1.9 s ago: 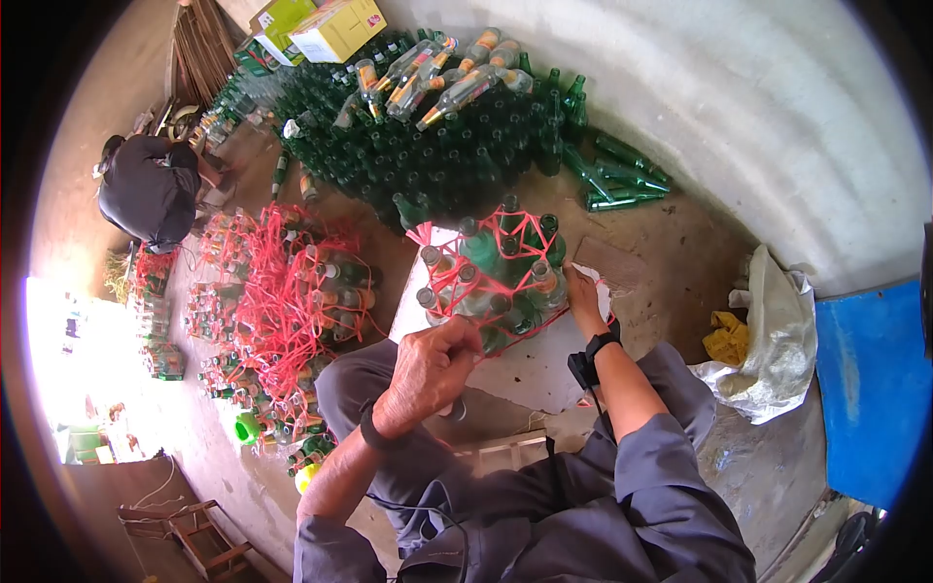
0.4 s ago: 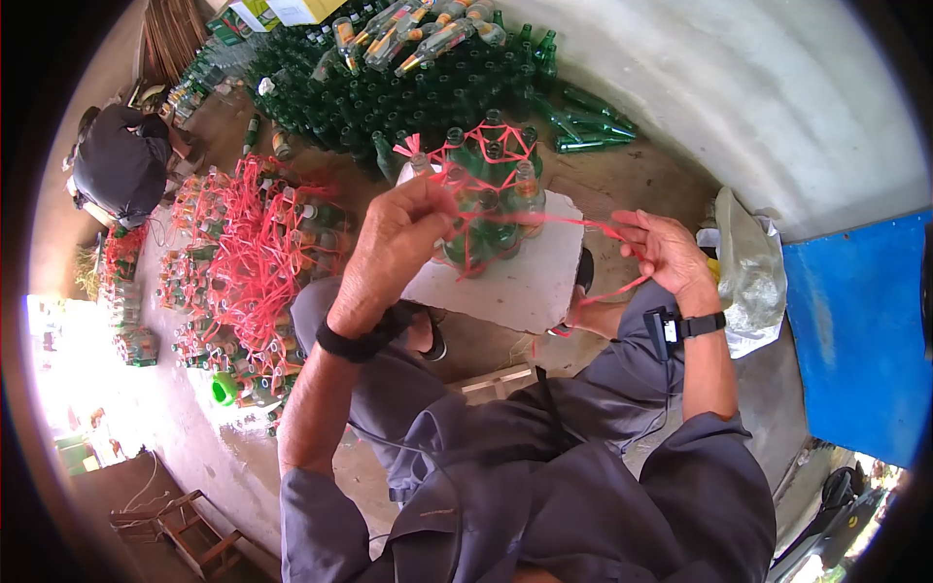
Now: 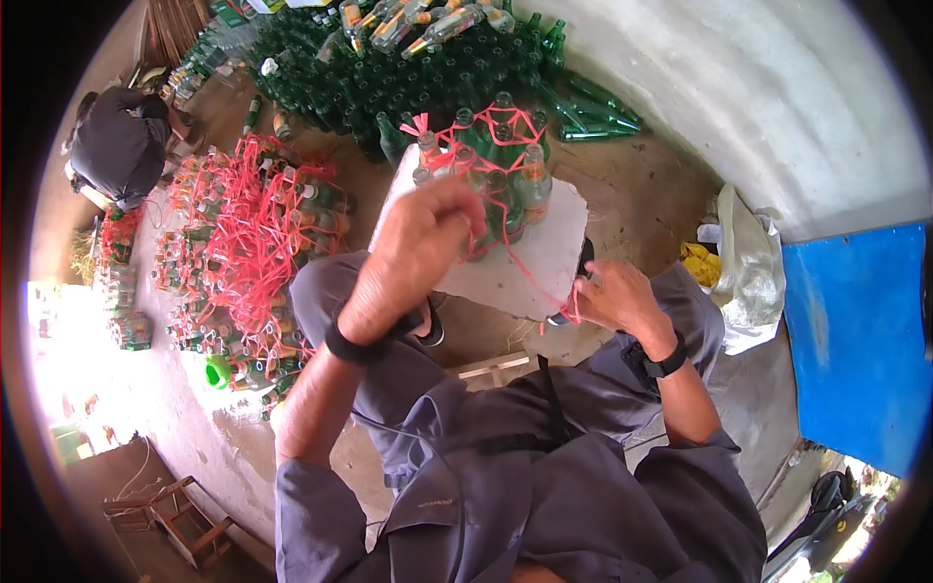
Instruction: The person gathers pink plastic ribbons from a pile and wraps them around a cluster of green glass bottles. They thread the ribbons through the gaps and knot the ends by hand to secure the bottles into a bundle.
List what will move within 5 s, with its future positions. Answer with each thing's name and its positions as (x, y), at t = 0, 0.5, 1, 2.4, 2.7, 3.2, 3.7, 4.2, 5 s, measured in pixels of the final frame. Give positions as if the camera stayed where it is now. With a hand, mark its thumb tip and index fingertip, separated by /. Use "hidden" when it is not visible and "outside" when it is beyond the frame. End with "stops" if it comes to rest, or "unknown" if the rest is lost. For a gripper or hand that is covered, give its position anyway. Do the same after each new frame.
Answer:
pink plastic ribbon: (534, 281) (505, 254) (513, 258) (510, 262) (519, 267) (523, 260) (526, 264) (516, 253) (514, 254)
left hand: (460, 223)/(479, 221) (515, 311)/(534, 308) (491, 294)/(492, 269) (463, 287)/(462, 276) (498, 309)/(497, 303) (476, 232)/(490, 208) (483, 215)/(494, 200) (476, 210)/(489, 202) (483, 209)/(485, 195)
right hand: (584, 279)/(596, 275) (487, 215)/(487, 225) (498, 216)/(491, 223) (502, 208)/(494, 217) (503, 208)/(495, 219) (503, 215)/(494, 222) (499, 217)/(494, 225) (513, 225)/(508, 233) (510, 222)/(505, 233)

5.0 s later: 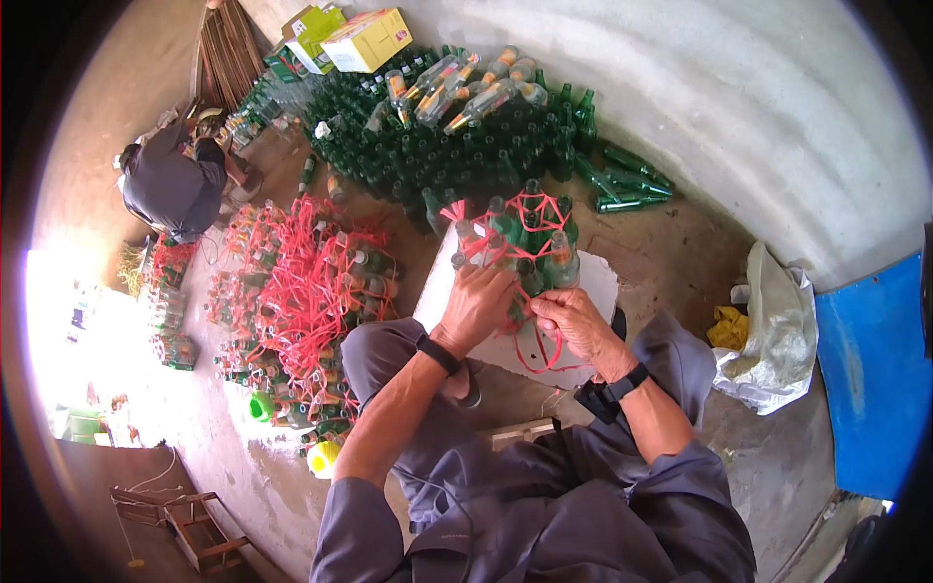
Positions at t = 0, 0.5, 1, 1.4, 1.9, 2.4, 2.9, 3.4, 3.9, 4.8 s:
pink plastic ribbon: (536, 332) (539, 331) (531, 307) (518, 304) (507, 310) (508, 308) (506, 317) (503, 316) (511, 326) (510, 317)
left hand: (510, 291)/(511, 280) (505, 281)/(508, 273) (505, 279)/(506, 274) (504, 282)/(505, 272) (506, 286)/(506, 277) (501, 282)/(499, 275) (501, 283)/(499, 274) (501, 285)/(501, 278) (502, 292)/(501, 276) (502, 286)/(499, 263)
right hand: (533, 304)/(528, 313) (537, 304)/(537, 306) (523, 293)/(521, 302) (521, 286)/(518, 284) (517, 280)/(515, 281) (514, 275)/(515, 280) (508, 274)/(507, 279) (513, 275)/(516, 284) stops

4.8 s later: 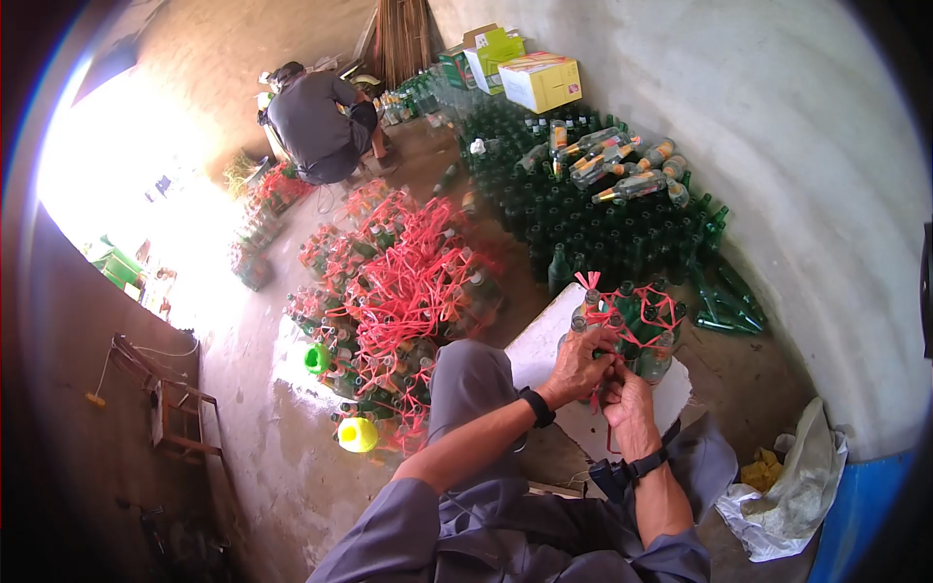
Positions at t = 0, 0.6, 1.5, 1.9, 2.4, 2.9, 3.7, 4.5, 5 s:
pink plastic ribbon: (602, 388) (602, 384) (604, 377) (604, 378) (603, 379) (614, 385) (610, 394) (608, 386) (603, 407)
right hand: (616, 359)/(617, 359) (618, 356)/(617, 358) (620, 359)/(619, 364) (619, 360)/(616, 362) (618, 357)/(615, 356) (626, 358)/(622, 361) (613, 388)/(620, 389) (601, 402)/(607, 403) (599, 399)/(602, 401)

